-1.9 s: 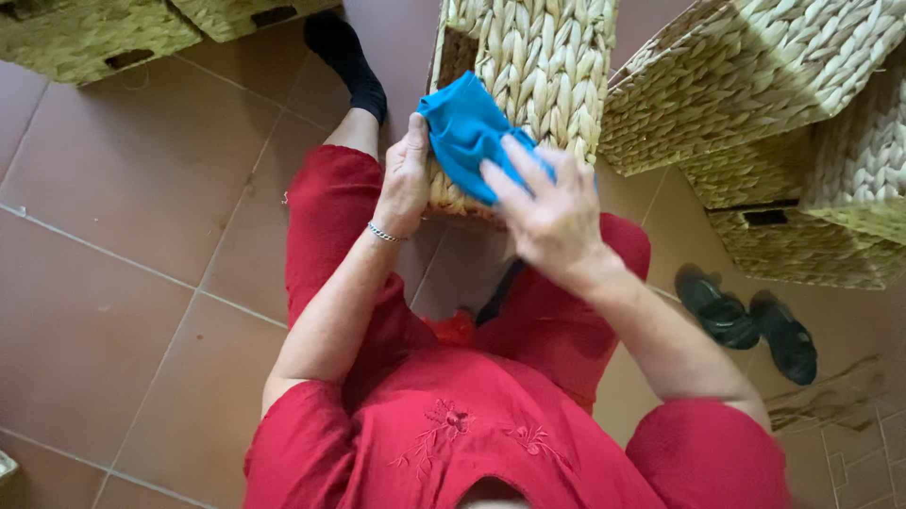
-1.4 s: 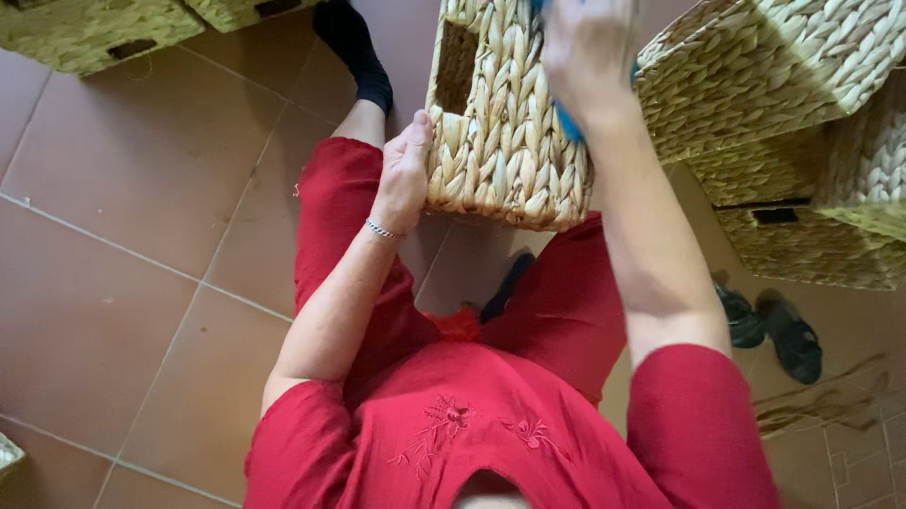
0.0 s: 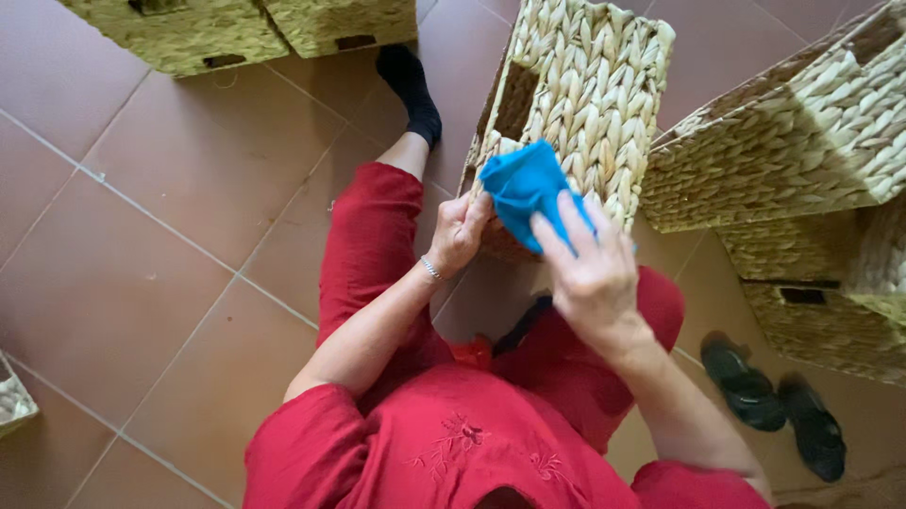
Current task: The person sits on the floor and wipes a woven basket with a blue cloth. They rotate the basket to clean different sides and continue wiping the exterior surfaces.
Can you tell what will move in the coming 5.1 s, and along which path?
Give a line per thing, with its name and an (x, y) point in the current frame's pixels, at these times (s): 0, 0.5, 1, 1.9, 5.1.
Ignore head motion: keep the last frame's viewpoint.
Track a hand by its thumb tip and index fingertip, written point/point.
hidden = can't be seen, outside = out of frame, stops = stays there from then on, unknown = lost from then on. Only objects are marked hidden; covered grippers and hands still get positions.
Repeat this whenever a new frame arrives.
woven rectangular basket: (573, 120) (551, 139) (585, 117) (568, 143) (561, 194)
blue cloth: (531, 191) (580, 43) (548, 191) (665, 30) (548, 138)
left hand: (486, 195)/(493, 210) (473, 219)/(485, 209) (487, 208)/(493, 225) (464, 207)/(461, 212) (448, 206)/(440, 239)
right hand: (557, 248)/(539, 216) (602, 65)/(596, 25) (566, 253)/(550, 213) (649, 44)/outside (547, 185)/(549, 150)

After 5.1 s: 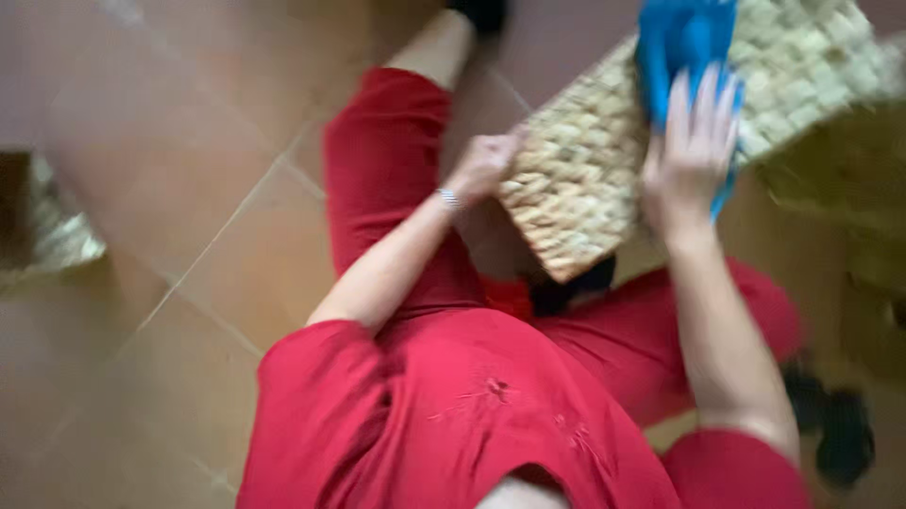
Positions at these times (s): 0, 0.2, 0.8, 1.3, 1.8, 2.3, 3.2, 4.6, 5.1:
woven rectangular basket: (672, 141) (658, 115) (650, 129) (672, 121) (666, 125) (674, 117) (642, 136) (620, 133) (606, 161)
blue cloth: (687, 64) (545, 183) (775, 29) (596, 125) (754, 13) (632, 95) (678, 70) (688, 73) (649, 110)
left hand: (525, 129)/(506, 166) (534, 108)/(547, 142) (542, 113)/(539, 150) (527, 102)/(530, 149) (538, 110)/(527, 158) (542, 107)/(527, 156) (532, 120)/(529, 144) (489, 113)/(495, 136) (500, 125)/(497, 152)
right hand: (660, 129)/(681, 82) (540, 234)/(536, 202) (755, 53)/(758, 41) (602, 165)/(614, 126) (730, 70)/(741, 52) (647, 141)/(651, 100) (682, 123)/(703, 74) (675, 119)/(693, 74) (674, 158)/(661, 116)

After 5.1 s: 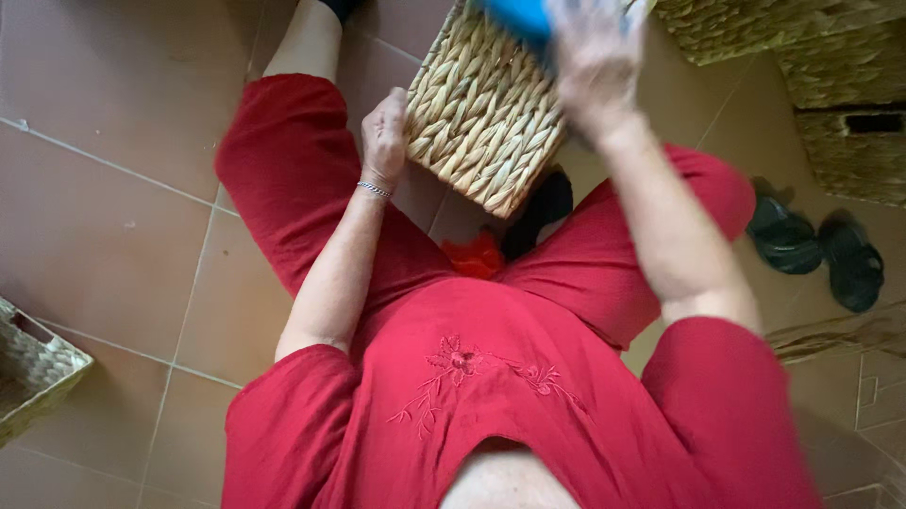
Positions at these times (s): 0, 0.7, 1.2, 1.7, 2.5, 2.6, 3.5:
woven rectangular basket: (510, 85) (532, 74) (553, 58) (557, 47) (532, 13) (535, 12) (526, 14)
blue cloth: (524, 17) (462, 145) (527, 53) outside outside outside outside
left hand: (393, 91)/(405, 119) (379, 93)/(408, 109) (426, 129)/(440, 117) (463, 122)/(453, 139) (406, 12)/(443, 17) (409, 66)/(451, 78) (424, 95)/(461, 112)
right hand: (568, 56)/(535, 18) (482, 191)/(463, 167) (570, 116)/(554, 84) (653, 45)/(670, 6) outside outside outside

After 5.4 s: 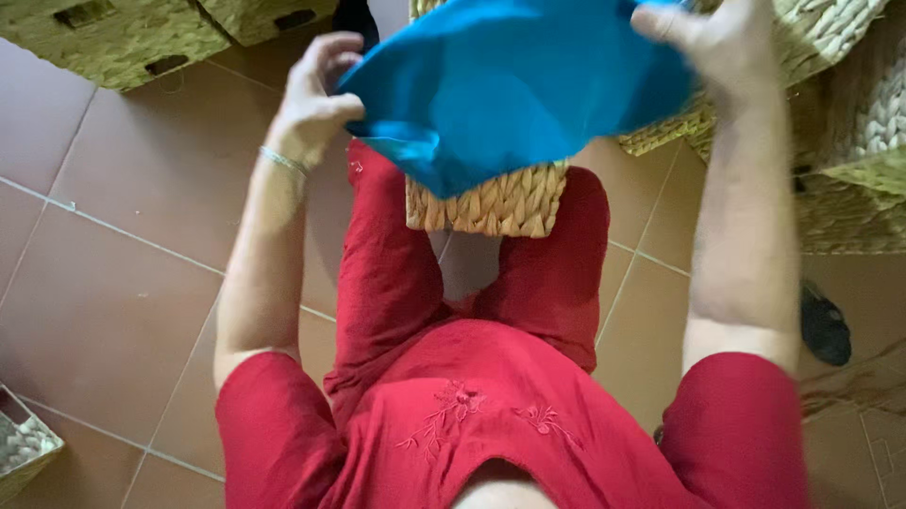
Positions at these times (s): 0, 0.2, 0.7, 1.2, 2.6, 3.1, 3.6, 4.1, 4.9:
woven rectangular basket: (488, 191) (488, 191) (488, 191) (488, 191) (488, 191) (488, 191) (488, 191) (506, 109) (502, 101)
blue cloth: (510, 85) (495, 101) (493, 98) (493, 111) (402, 152) (432, 172) (530, 98) (491, 143) (493, 137)
left hand: (365, 104)/(359, 37) (361, 107)/(377, 110) (389, 138)/(393, 129) (373, 153)/(369, 130) (391, 186)/(403, 150) (409, 203)/(438, 172) (405, 182)/(387, 151) (412, 152)/(433, 146) (409, 151)/(431, 154)
right hand: (639, 35)/outside (630, 82)/(624, 92) (599, 99)/(575, 101) (661, 102)/(649, 83) (419, 243)/(417, 221) (424, 255)/(450, 169) (546, 142)/(533, 96) (514, 192)/(501, 165) (522, 184)/(502, 158)

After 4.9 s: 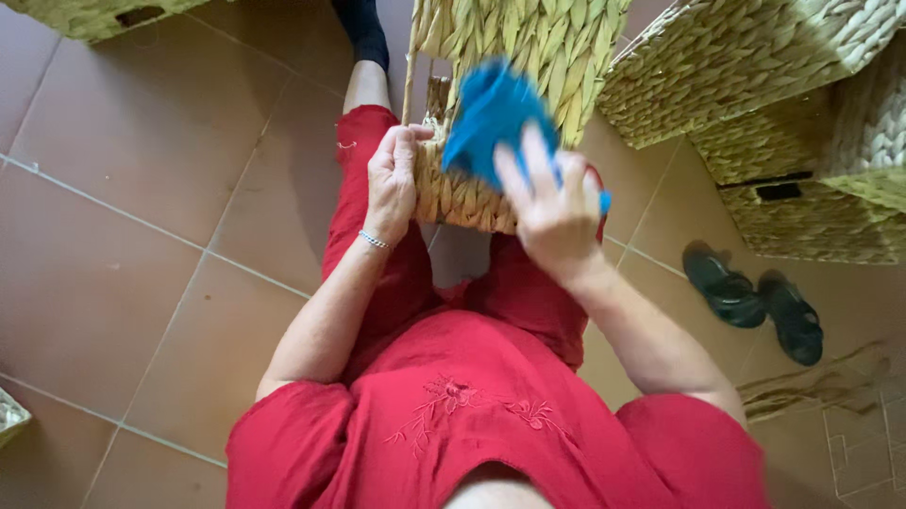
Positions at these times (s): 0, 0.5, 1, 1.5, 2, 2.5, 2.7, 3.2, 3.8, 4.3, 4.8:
woven rectangular basket: (510, 85) (503, 106) (505, 98) (489, 111) (475, 92) (420, 131) (426, 123) (450, 144) stops
blue cloth: (498, 124) outside (461, 202) (582, 59) (498, 75) (529, 117) (558, 120) (401, 161) (375, 166) (552, 102) (330, 192)
left hand: (407, 132)/(430, 137) (408, 131)/(431, 141) (401, 127)/(429, 152) (370, 129)/(403, 145) (326, 171)/(368, 179) (294, 190)/(319, 180) (309, 176)/(298, 166) (299, 176)/(317, 161) (309, 178)/(341, 164) (306, 184)/(344, 169) (314, 188)/(343, 173)
right hand: (526, 176)/(507, 148) (588, 20)/outside (490, 227)/(464, 208) (587, 70)/(618, 33) (504, 113)/(524, 55) (533, 136)/(542, 106) (552, 132)/(571, 106) (438, 185)/(416, 157) (414, 200)/(397, 172) (551, 110)/(562, 76) (372, 206)/(341, 184)

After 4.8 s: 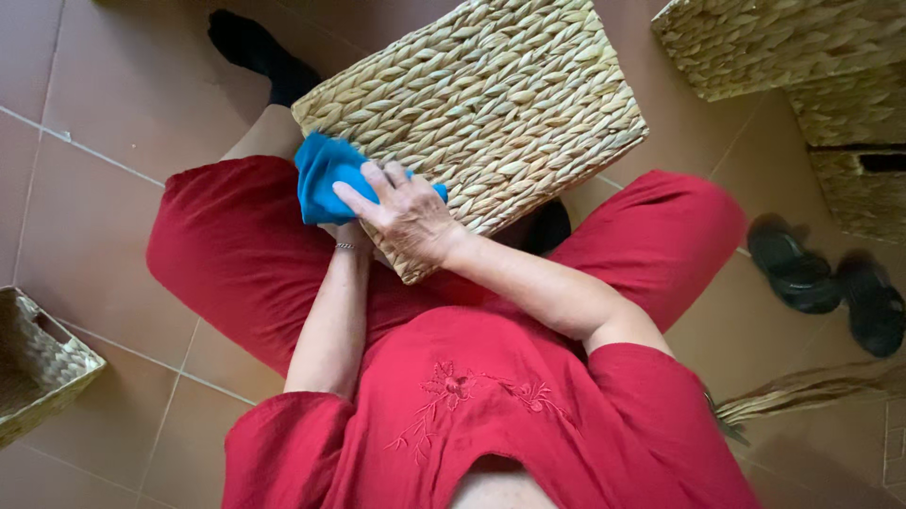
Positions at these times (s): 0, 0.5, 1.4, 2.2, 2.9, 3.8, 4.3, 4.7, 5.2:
woven rectangular basket: (470, 124) (457, 130) (458, 126) (466, 125) (484, 85) (535, 120) (533, 126) (542, 111) (529, 125)
blue cloth: (337, 180) (604, 28) (635, 98) (628, 57) (672, 90) (431, 178) (694, 27) (411, 184) (695, 22)
left hand: (329, 160)/(361, 140) (329, 155)/(356, 133) (332, 143)/(357, 120) (331, 130)/(362, 113) (301, 129)/(321, 99) (360, 150)/(348, 125) (380, 158)/(361, 130) (344, 148)/(360, 125) (357, 151)/(364, 125)
right hand: (384, 192)/(347, 173) (596, 42)/outside (617, 125)/(643, 95) (631, 64)/(649, 28) (692, 57)/(688, 42) (431, 224)/(414, 192) (662, 62)/(677, 24) (429, 230)/(407, 199) (675, 64)/(681, 17)

